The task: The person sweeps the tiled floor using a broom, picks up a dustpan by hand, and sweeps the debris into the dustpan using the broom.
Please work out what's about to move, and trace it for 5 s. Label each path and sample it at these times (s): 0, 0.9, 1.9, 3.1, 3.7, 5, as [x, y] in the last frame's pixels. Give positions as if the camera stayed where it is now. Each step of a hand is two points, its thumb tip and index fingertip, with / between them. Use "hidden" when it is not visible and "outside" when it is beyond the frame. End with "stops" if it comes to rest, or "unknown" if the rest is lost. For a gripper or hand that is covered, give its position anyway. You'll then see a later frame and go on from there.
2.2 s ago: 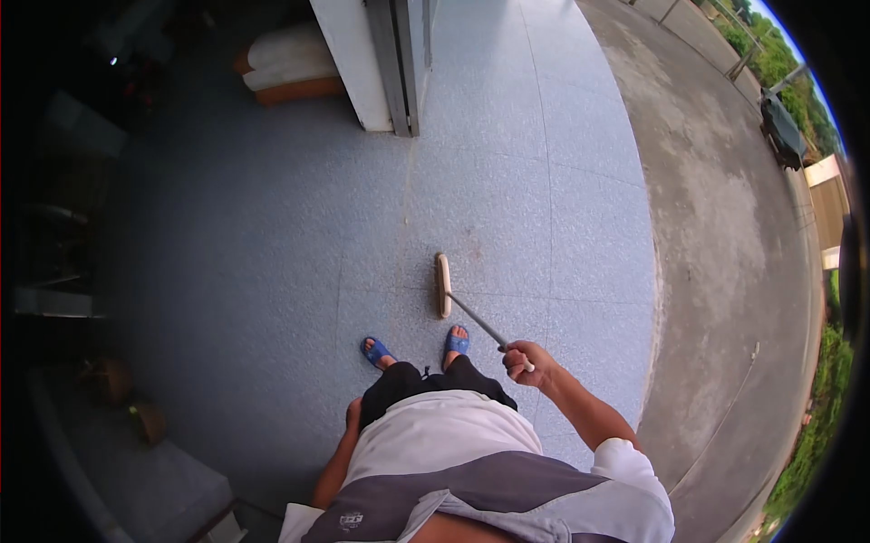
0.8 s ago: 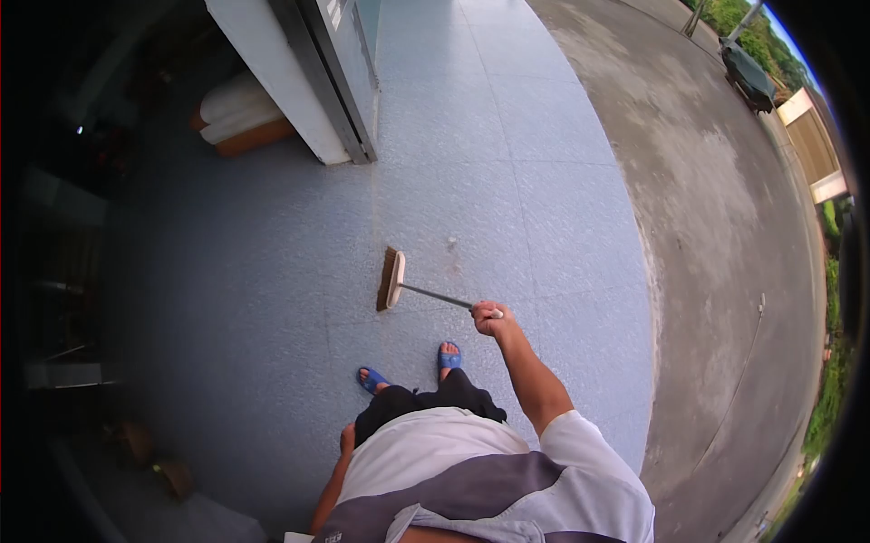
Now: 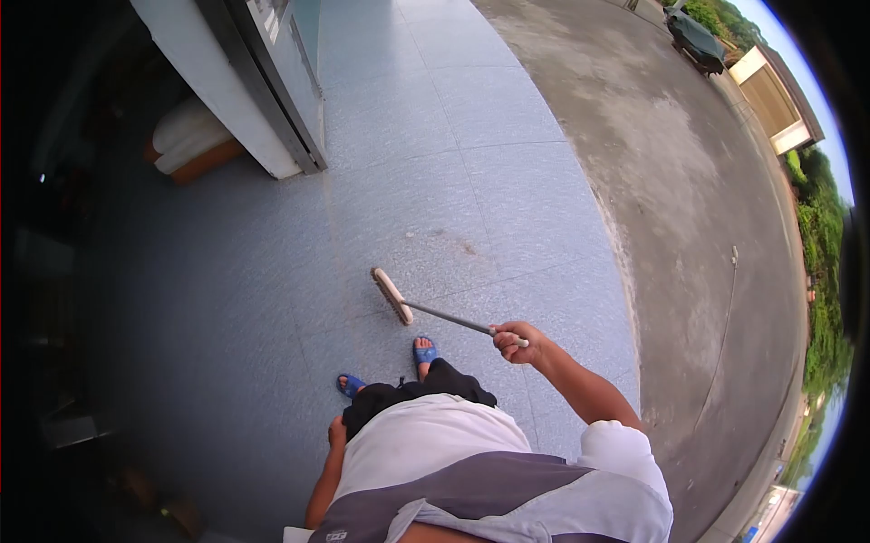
broom with gray handle: [401, 301] [352, 259] [330, 203] [346, 146] [330, 145] [413, 170]
right hand: [499, 328]/[498, 326] [438, 287]/[444, 289] [381, 242]/[386, 244] [373, 178]/[380, 177] [392, 170]/[396, 172] [448, 229]/[447, 231]

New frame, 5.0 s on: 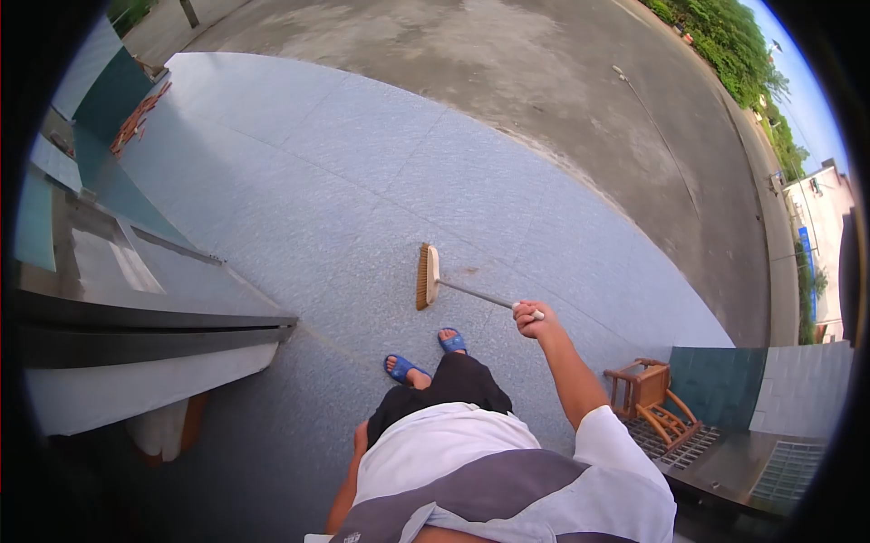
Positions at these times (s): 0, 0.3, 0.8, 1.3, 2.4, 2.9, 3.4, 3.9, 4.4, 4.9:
broom with gray handle: [436, 280] [462, 264] [546, 240] [477, 228] [396, 189] [463, 221] [479, 201] [444, 153] [430, 236] [339, 131]
left hand: [371, 423]/[374, 420] [371, 409]/[370, 409] [358, 388]/[358, 387] [353, 348]/[352, 350] [302, 342]/[301, 342] [301, 330]/[299, 330] [297, 287]/[296, 289] [293, 248]/[291, 253] [271, 229]/[270, 233] [245, 249]/[247, 250]
right hand: [520, 303]/[523, 306] [561, 318]/[558, 316] [538, 272]/[540, 272] [498, 288]/[498, 283] [370, 214]/[377, 215] [482, 271]/[484, 272] [422, 223]/[422, 223] [420, 213]/[421, 214] [397, 242]/[401, 246] [296, 147]/[299, 148]

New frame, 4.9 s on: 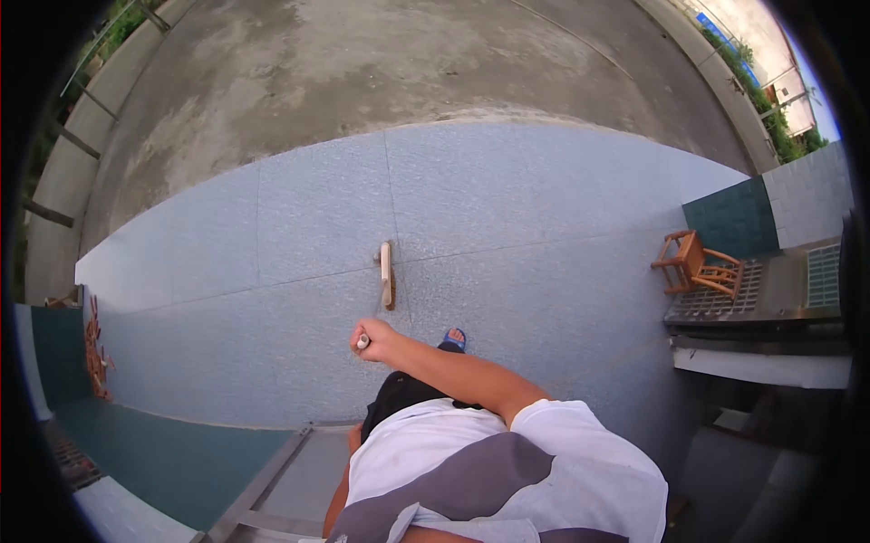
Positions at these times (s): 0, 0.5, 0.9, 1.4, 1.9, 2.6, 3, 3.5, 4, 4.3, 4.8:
broom with gray handle: [386, 278] [431, 275] [443, 304] [354, 291] [578, 236] [454, 211] [505, 187] [505, 177] [362, 173] [465, 144] [571, 124]
left hand: [367, 428]/[365, 425] [374, 397]/[371, 397] [365, 416]/[363, 418] [371, 410]/[369, 410] [391, 379]/[388, 381] [415, 339]/[413, 341] [422, 331]/[420, 333] [401, 336]/[398, 339] [386, 311]/[385, 314] [386, 299]/[386, 302] [409, 283]/[407, 287]
right hand: [358, 329]/[363, 327] [463, 339]/[463, 340] [406, 351]/[407, 349] [436, 329]/[431, 331] [569, 288]/[575, 291] [488, 257]/[488, 258] [561, 238]/[558, 240] [474, 223]/[476, 222] [444, 196]/[435, 200] [526, 185]/[522, 187] [548, 146]/[551, 145]

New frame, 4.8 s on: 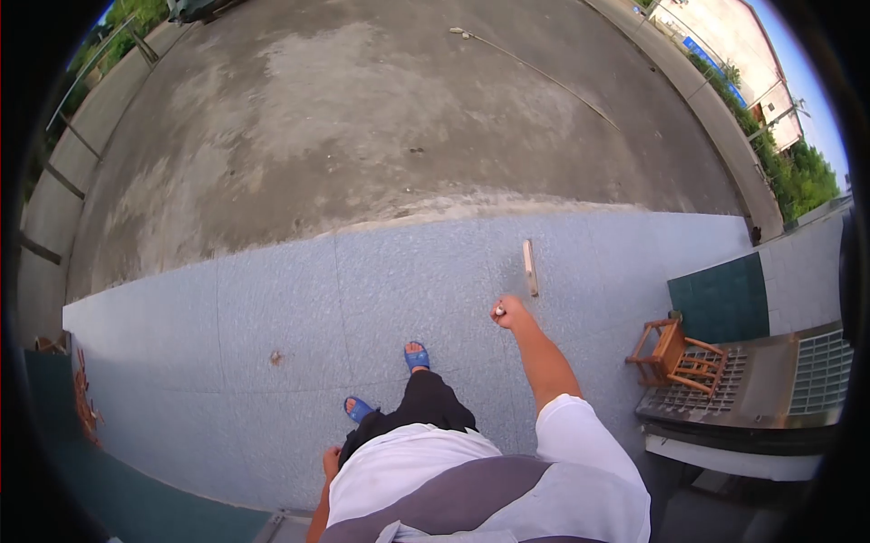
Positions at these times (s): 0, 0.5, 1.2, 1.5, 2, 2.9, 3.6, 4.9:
broom with gray handle: [529, 270] [353, 302] [483, 232] [404, 261] [250, 328] [243, 282] [175, 338] [178, 347]
left hand: [343, 452]/[343, 452] [356, 421]/[354, 422] [358, 425]/[358, 425] [364, 440]/[365, 441] [353, 438]/[353, 439] [363, 437]/[366, 440] [360, 360]/[363, 358] [319, 274]/[328, 277]
right hand: [497, 302]/[500, 302] [400, 342]/[406, 343] [467, 275]/[471, 273] [385, 331]/[385, 329] [320, 308]/[314, 316] [241, 340]/[238, 338] [218, 292]/[221, 292] [175, 307]/[172, 303]

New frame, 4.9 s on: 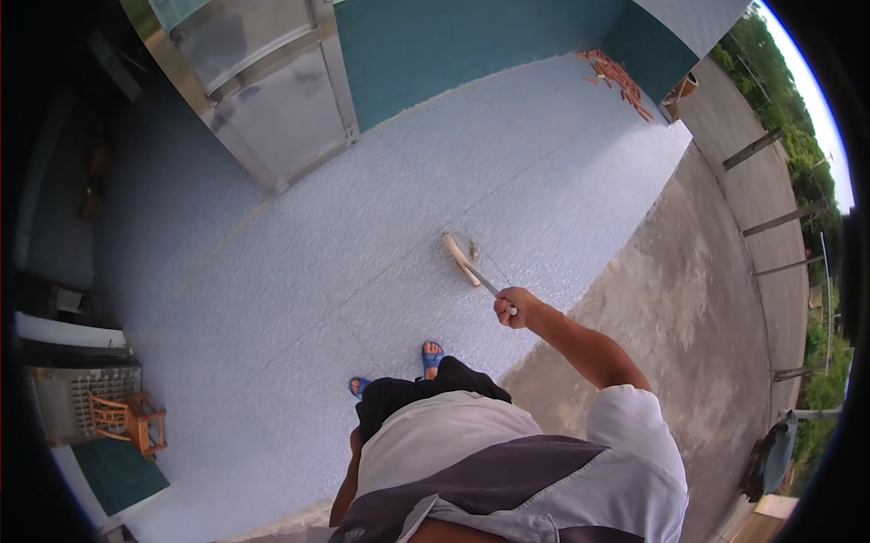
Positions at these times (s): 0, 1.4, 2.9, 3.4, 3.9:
broom with gray handle: [462, 261] [467, 233] [357, 201] [258, 264] [398, 173]
right hand: [497, 298]/[501, 300] [479, 295]/[484, 298] [384, 267]/[385, 271] [306, 262]/[307, 264] [458, 185]/[451, 188]

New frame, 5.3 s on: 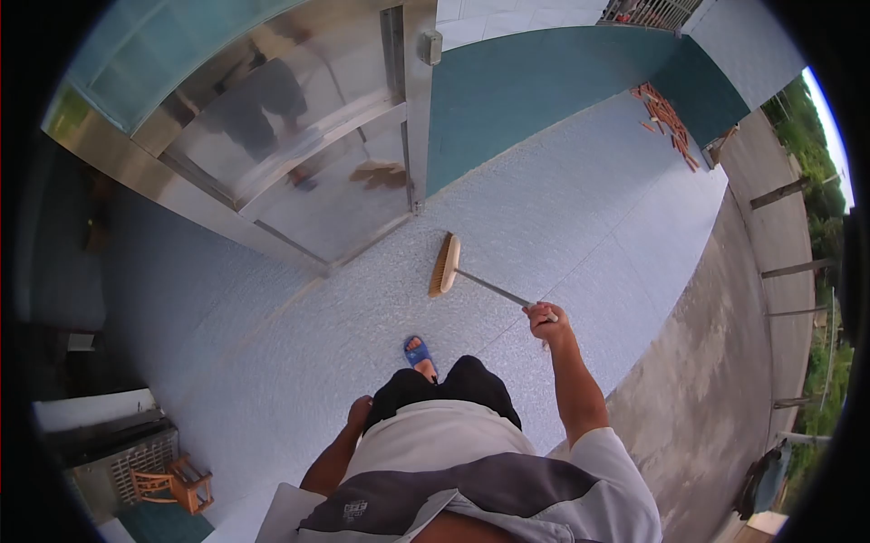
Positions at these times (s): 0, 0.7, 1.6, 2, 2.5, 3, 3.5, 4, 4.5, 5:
broom with gray handle: [453, 267] [474, 201] [596, 233] [542, 162] [541, 161] [612, 238] [572, 357] [616, 302] [655, 283] [600, 318]
left hand: [373, 404]/[373, 404] [379, 375]/[377, 377] [432, 295]/[430, 299] [428, 272]/[421, 276] [397, 240]/[395, 244] [441, 213]/[437, 215] [473, 219]/[469, 219] [478, 212]/[475, 213] [510, 208]/[507, 210] [539, 192]/[535, 193]
right hand: [539, 304]/[529, 306] [510, 252]/[504, 251] [598, 272]/[600, 273] [553, 210]/[549, 210] [581, 214]/[574, 212] [596, 303]/[594, 298] [563, 365]/[564, 368] [611, 264]/[612, 268] [626, 305]/[624, 303] [587, 295]/[588, 300]

